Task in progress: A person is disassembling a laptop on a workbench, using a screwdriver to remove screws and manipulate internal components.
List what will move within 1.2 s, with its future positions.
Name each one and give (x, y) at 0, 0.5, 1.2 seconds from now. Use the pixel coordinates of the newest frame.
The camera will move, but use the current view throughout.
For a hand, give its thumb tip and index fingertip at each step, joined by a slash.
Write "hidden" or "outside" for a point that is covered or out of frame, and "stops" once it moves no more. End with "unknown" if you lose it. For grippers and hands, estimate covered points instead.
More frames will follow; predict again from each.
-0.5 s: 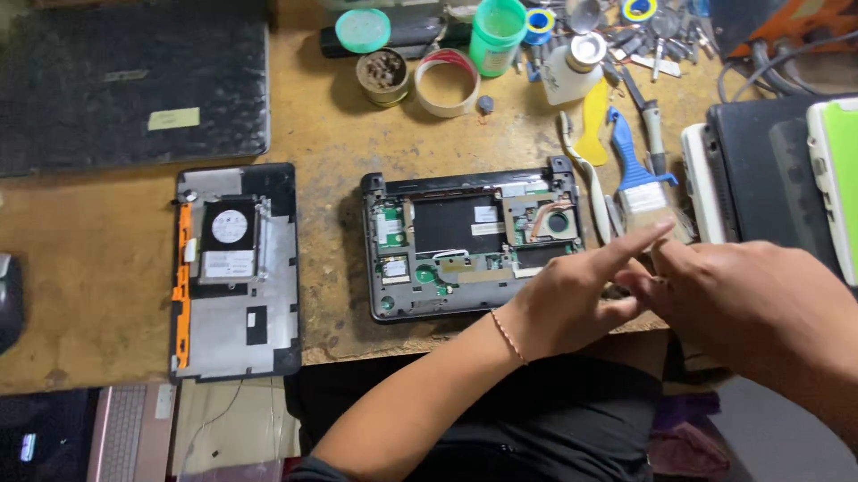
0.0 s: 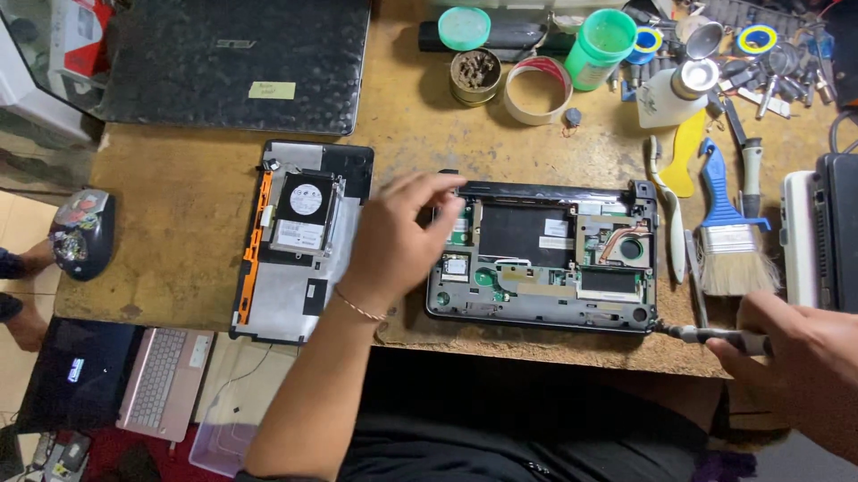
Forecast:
black and silver screwdriver: (717, 337) (727, 328) (641, 264)
left hand: (458, 203)/(464, 182) (404, 216)/(407, 212) (405, 210)/(401, 210)
right hand: (714, 344)/(761, 341) (704, 329)/(740, 332) (651, 299)/(672, 277)

